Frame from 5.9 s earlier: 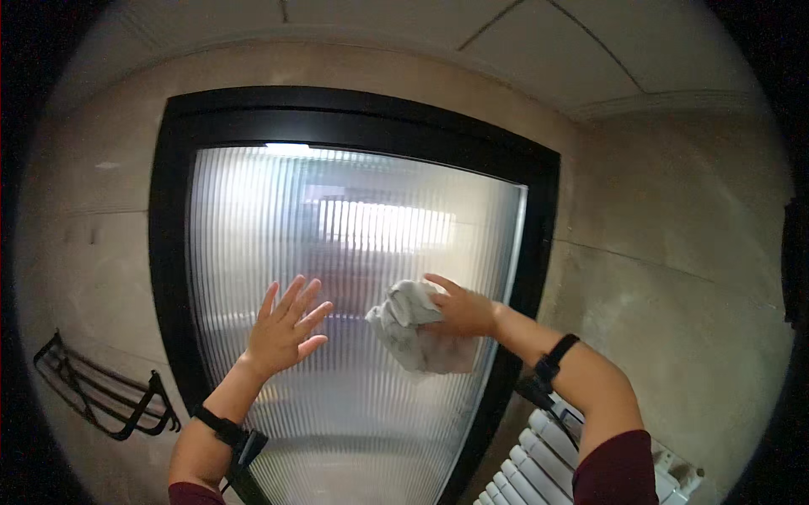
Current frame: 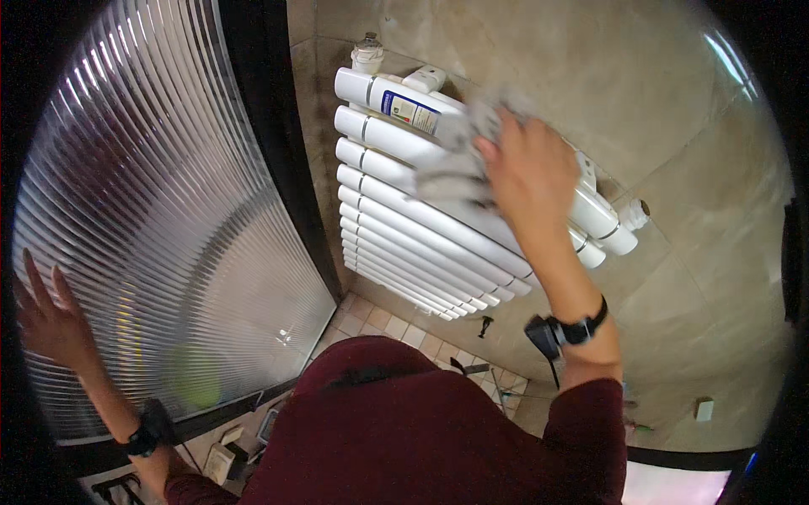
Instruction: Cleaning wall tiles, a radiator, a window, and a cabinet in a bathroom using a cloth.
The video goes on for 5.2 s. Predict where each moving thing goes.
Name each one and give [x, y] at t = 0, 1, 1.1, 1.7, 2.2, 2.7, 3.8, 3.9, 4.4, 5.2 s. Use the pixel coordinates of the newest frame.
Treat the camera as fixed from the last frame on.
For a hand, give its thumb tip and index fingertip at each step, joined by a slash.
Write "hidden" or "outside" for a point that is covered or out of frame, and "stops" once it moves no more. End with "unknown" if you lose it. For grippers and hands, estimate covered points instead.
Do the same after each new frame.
light gray cloth: [465, 154] [517, 241] [518, 238] [358, 185] [538, 251] [465, 230] [507, 284] [492, 277] [352, 213] [463, 281]
left hand: [51, 273]/[33, 254] [459, 136]/[472, 109] [461, 136]/[472, 111] [473, 133]/[466, 112] [478, 141]/[467, 108] [478, 138]/[469, 108] [485, 136]/[471, 108] [486, 141]/[473, 104] [480, 148]/[476, 104] [478, 151]/[472, 102]
right hand: [481, 147]/[503, 116] [522, 261]/[533, 264] [519, 258]/[530, 261] [378, 169]/[368, 147] [552, 261]/[558, 261] [467, 250]/[474, 248] [515, 299]/[520, 300] [502, 293]/[505, 293] [358, 231]/[351, 211] [475, 296]/[476, 293]

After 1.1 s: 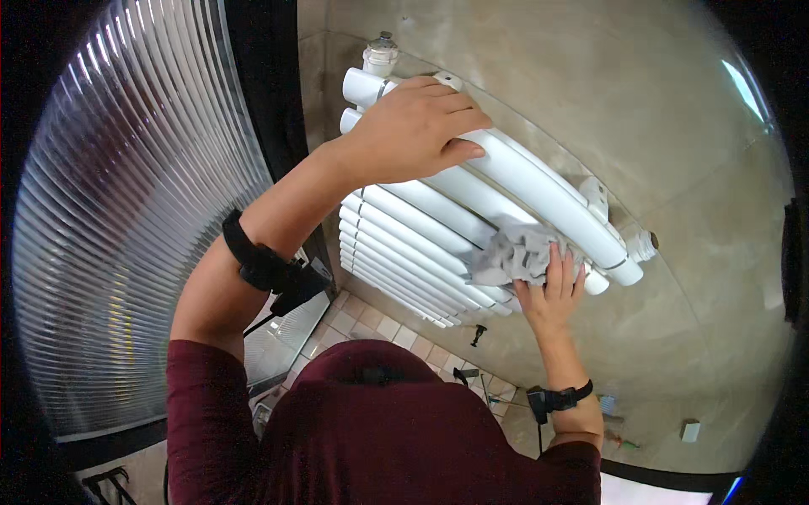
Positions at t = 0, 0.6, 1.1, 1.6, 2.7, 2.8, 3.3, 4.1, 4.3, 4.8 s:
light gray cloth: [521, 255] [357, 192] [540, 269] [467, 243] [505, 297] [490, 289] [349, 217] [460, 292] [483, 315] [419, 282]
left hand: [471, 150]/[485, 122] [486, 149]/[478, 124] [491, 158]/[479, 118] [491, 155]/[481, 119] [499, 154]/[484, 119] [500, 159]/[487, 115] [493, 167]/[490, 116] [490, 169]/[487, 114] stops
right hand: [520, 275]/[532, 279] [379, 176]/[370, 152] [554, 279]/[559, 280] [467, 263]/[474, 262] [512, 313]/[517, 314] [499, 306]/[502, 306] [355, 236]/[348, 215] [471, 307]/[472, 304] [491, 327]/[484, 308] [431, 293]/[433, 292]

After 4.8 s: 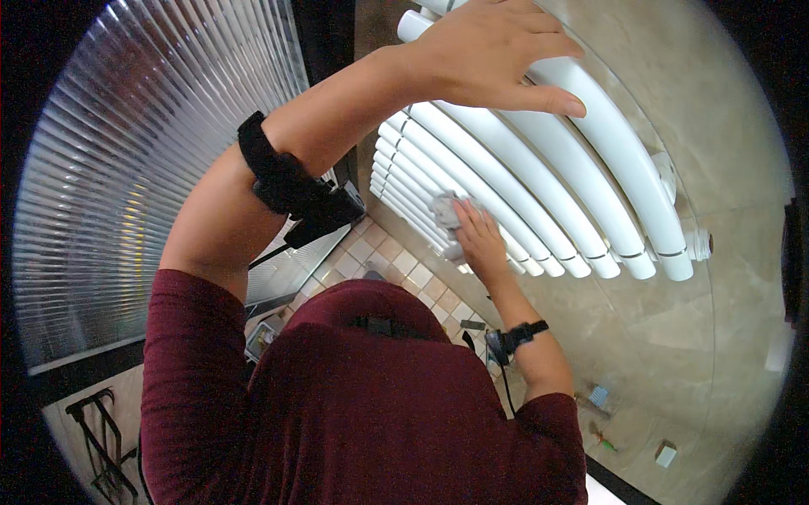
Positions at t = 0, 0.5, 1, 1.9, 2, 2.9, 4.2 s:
light gray cloth: [451, 220] [379, 186] [379, 168] [466, 247] [446, 231] [379, 177] [359, 165]
right hand: [462, 235]/[465, 234] [379, 166]/[378, 151] [390, 170]/[389, 159] [479, 267]/[476, 248] [459, 248]/[456, 232] [402, 205]/[400, 195] [369, 181]/[370, 170]

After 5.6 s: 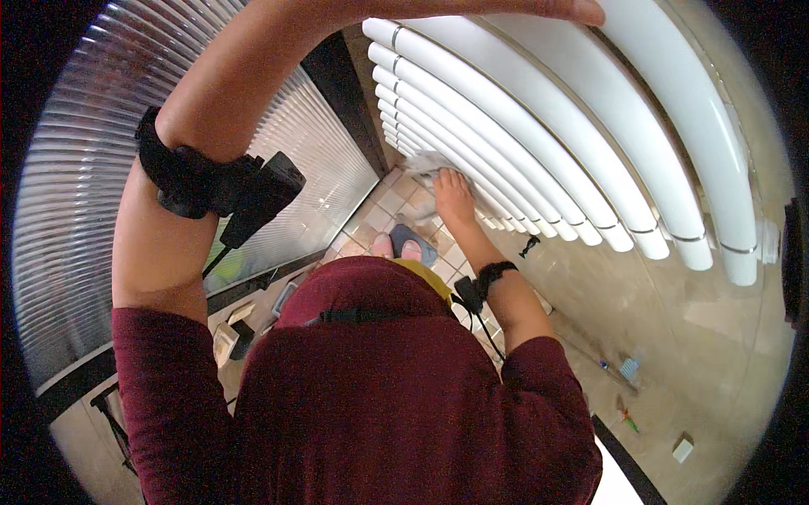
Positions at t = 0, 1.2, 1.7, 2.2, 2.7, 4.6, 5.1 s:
light gray cloth: [430, 172] [506, 240] [496, 216] [323, 140] [60, 144] [238, 209] [245, 232]
right hand: [439, 185]/[441, 176] [515, 260]/[516, 250] [503, 234]/[504, 214] [330, 167]/[329, 116] [570, 6]/outside unknown

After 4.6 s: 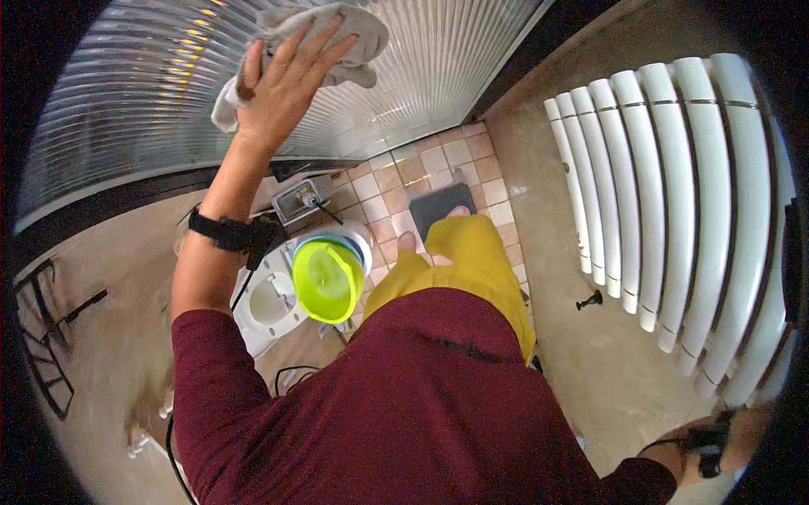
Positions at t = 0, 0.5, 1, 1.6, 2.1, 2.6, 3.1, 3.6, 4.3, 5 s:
light gray cloth: [316, 53] [298, 96] [171, 140] [295, 140] [230, 78] [351, 135] [427, 221] [353, 146] [274, 130] [212, 172]
left hand: [313, 67]/[348, 36] [302, 103]/[310, 89] [183, 120]/[147, 136] [296, 144]/[307, 129] [224, 61]/[200, 52] [355, 129]/[359, 114] [398, 213]/[415, 205] [320, 178]/[301, 163] [318, 173]/[306, 156] [289, 193]/[277, 186]

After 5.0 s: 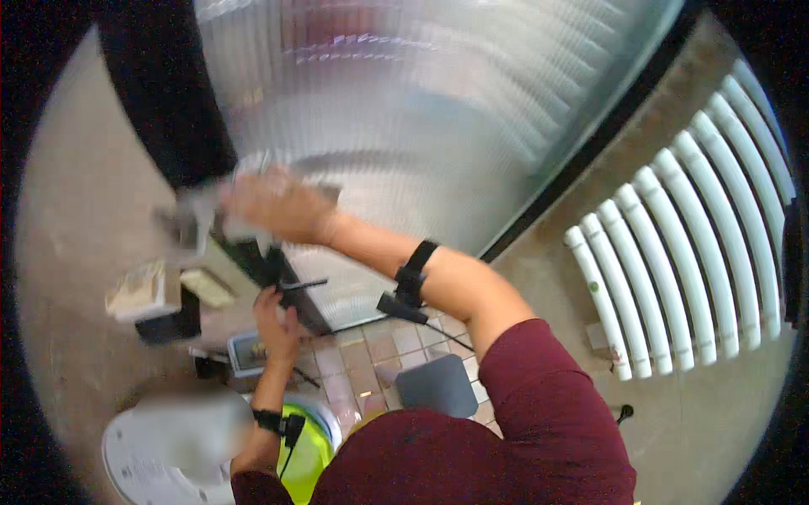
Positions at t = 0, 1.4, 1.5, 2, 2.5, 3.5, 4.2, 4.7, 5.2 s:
light gray cloth: [227, 208] [415, 266] [413, 265] [446, 268] [375, 288] [464, 381] outside [502, 503] [519, 478]
left hand: [291, 309]/[279, 295] [335, 281]/[329, 278] [334, 281]/[329, 278] [341, 283]/[336, 280] [334, 287]/[328, 283] [310, 270]/[308, 257] [320, 260]/[314, 255] unknown
right hand: [260, 216]/[224, 203] [409, 255]/[406, 255] [382, 255]/[385, 257] [429, 258]/[431, 260] [384, 271]/[380, 274] [465, 371]/[471, 373] [507, 504]/outside [516, 500]/outside [536, 471]/[529, 471]

